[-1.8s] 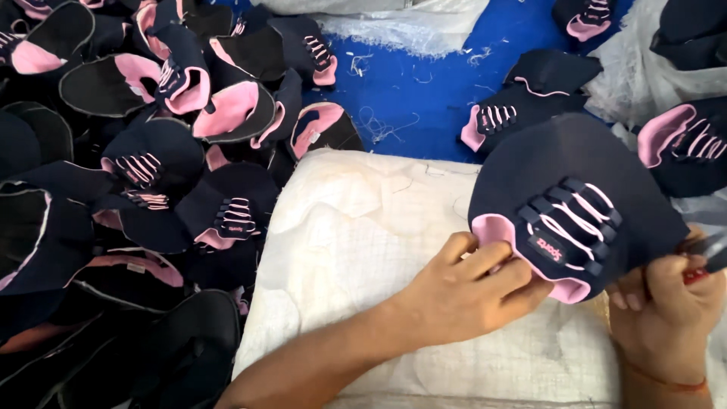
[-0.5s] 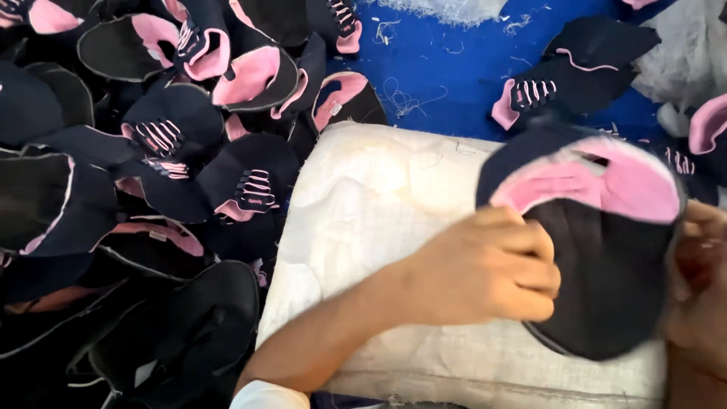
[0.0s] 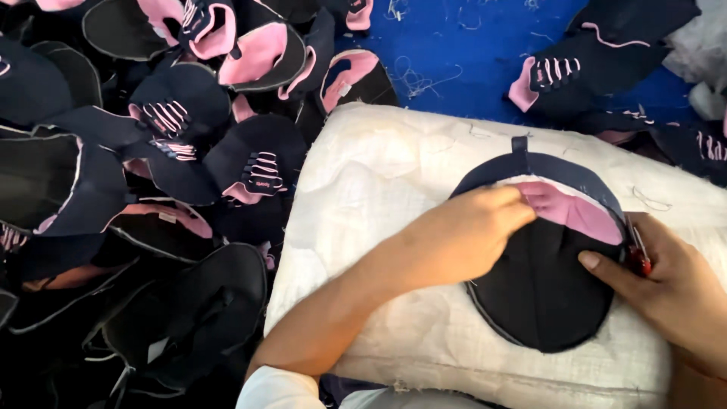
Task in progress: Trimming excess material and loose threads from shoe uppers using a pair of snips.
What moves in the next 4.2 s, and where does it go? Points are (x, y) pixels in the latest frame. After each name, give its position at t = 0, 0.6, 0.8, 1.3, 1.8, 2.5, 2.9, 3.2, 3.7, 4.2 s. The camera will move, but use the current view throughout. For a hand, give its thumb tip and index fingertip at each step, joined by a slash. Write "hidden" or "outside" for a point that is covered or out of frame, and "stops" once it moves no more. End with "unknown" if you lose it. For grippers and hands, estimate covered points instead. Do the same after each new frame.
navy shoe upper with pink lining and laces: (545, 250) (557, 295) (565, 298) (553, 293) (554, 298) (554, 295) (562, 299) (574, 299) stops
red-handled thread snips: (640, 250) (691, 261) (664, 273) (591, 304) (581, 292) (579, 292) (582, 296) (586, 299) stops
left hand: (501, 242)/(533, 232) (514, 231)/(540, 195) (506, 237)/(544, 199) (564, 244)/(584, 245) (532, 249)/(541, 242) (539, 253)/(558, 241) (542, 254)/(546, 249) (565, 256)/(553, 256) (562, 254)/(565, 246) (547, 253)/(550, 245)
right hand: (586, 258)/(602, 235) (627, 264)/(647, 257) (641, 299)/(648, 293) (563, 298)/(604, 291) (562, 300)/(601, 299) (560, 303)/(595, 299) (568, 303)/(606, 305) (572, 303)/(603, 306) (576, 302)/(605, 303) (575, 304)/(608, 309)

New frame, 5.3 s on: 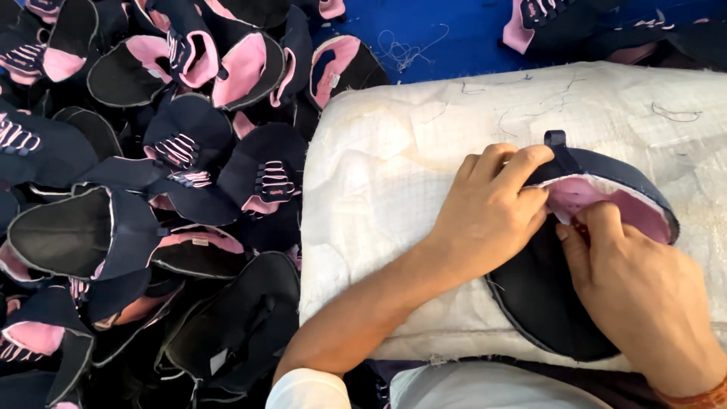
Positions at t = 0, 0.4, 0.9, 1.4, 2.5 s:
navy shoe upper with pink lining and laces: (568, 250) (575, 238) (589, 235) (570, 240) (622, 140)
red-handled thread snips: (575, 226) (603, 232) (626, 221) (647, 272) (685, 189)
left hand: (539, 210)/(536, 198) (495, 151)/(513, 119) (495, 281)/(509, 281) (551, 169)/(542, 84) (561, 190)/(582, 152)
right hand: (566, 230)/(600, 231) (601, 255)/(627, 246) (621, 246)/(646, 236) (611, 261)/(631, 236) (666, 157)/(644, 185)

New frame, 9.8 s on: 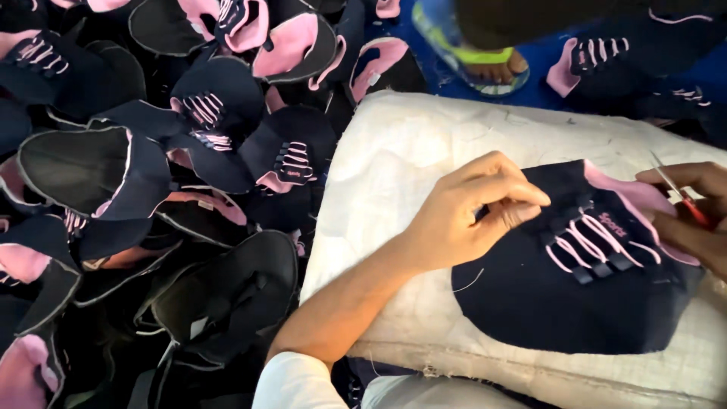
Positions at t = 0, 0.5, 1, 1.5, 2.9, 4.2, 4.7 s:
navy shoe upper with pink lining and laces: (574, 259) (569, 268) (577, 267) (579, 261) (554, 250) (547, 220) (554, 289)
red-handled thread snips: (685, 200) (680, 201) (695, 191) (697, 193) (660, 236) (603, 230) (628, 264)
left hand: (532, 209)/(542, 201) (497, 189)/(504, 177) (512, 240)/(499, 226) (454, 167)/(451, 183) (537, 230)/(544, 159) (536, 238)/(571, 204) (595, 245)/(548, 255)
right hand: (653, 220)/(650, 184) (633, 216)/(621, 193) (640, 211)/(629, 194) (651, 205)/(644, 192) (618, 237)/(623, 199) (570, 262)/(575, 219) (581, 283)/(581, 240)

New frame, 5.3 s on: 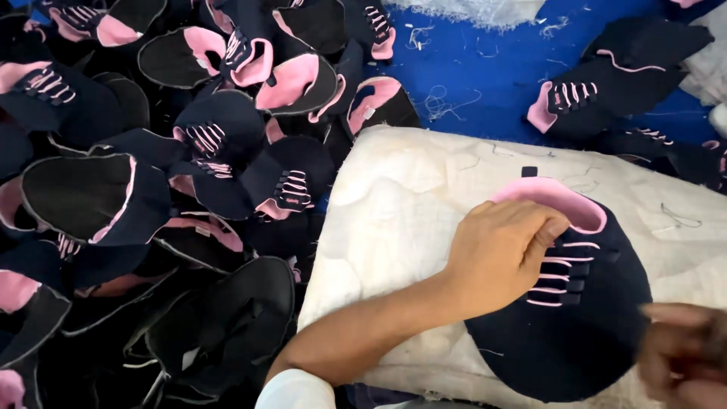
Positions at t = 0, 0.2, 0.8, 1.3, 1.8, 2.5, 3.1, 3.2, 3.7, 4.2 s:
navy shoe upper with pink lining and laces: (562, 290) (549, 289) (542, 292) (543, 288) (546, 288) (544, 293) (540, 297) (544, 297) (549, 289) (556, 295)
red-handled thread snips: (608, 277) (604, 274) (598, 290) (580, 277) (569, 272) (568, 276) (568, 276) (571, 276) (582, 282) (575, 276)
left hand: (557, 226)/(553, 231) (560, 224)/(570, 228) (554, 262)/(571, 244) (546, 256)/(551, 246) (530, 234)/(537, 227) (533, 258)/(556, 243) (530, 263)/(554, 254) (520, 254)/(545, 245) (549, 253)/(563, 242) (539, 246)/(557, 239)
right hand: (665, 332)/(657, 316) (599, 293)/(603, 283) (569, 296)/(610, 303) (555, 288)/(594, 281) (553, 283)/(585, 278) (547, 287)/(582, 278) (549, 286)/(581, 279) (553, 290)/(586, 284) (555, 291)/(597, 285) (553, 286)/(592, 274)

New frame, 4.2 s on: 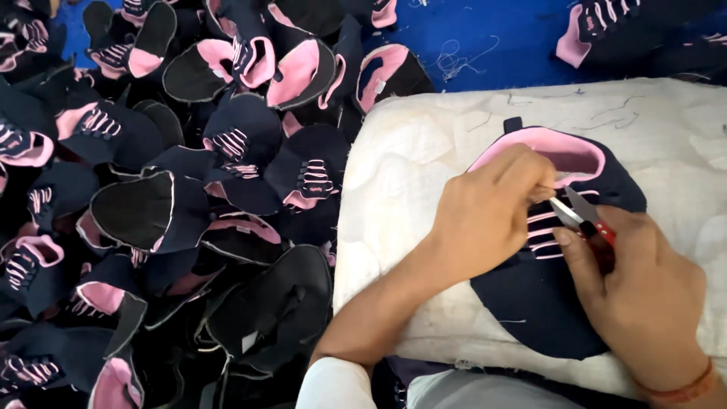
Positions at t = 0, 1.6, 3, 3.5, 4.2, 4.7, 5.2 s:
navy shoe upper with pink lining and laces: (551, 244) (528, 264) hidden hidden (553, 287) (555, 288) (551, 299)
red-handled thread snips: (585, 220) (623, 223) hidden hidden (658, 275) (646, 261) outside
left hand: (530, 193)/(544, 183) (536, 231)/(546, 218) unknown

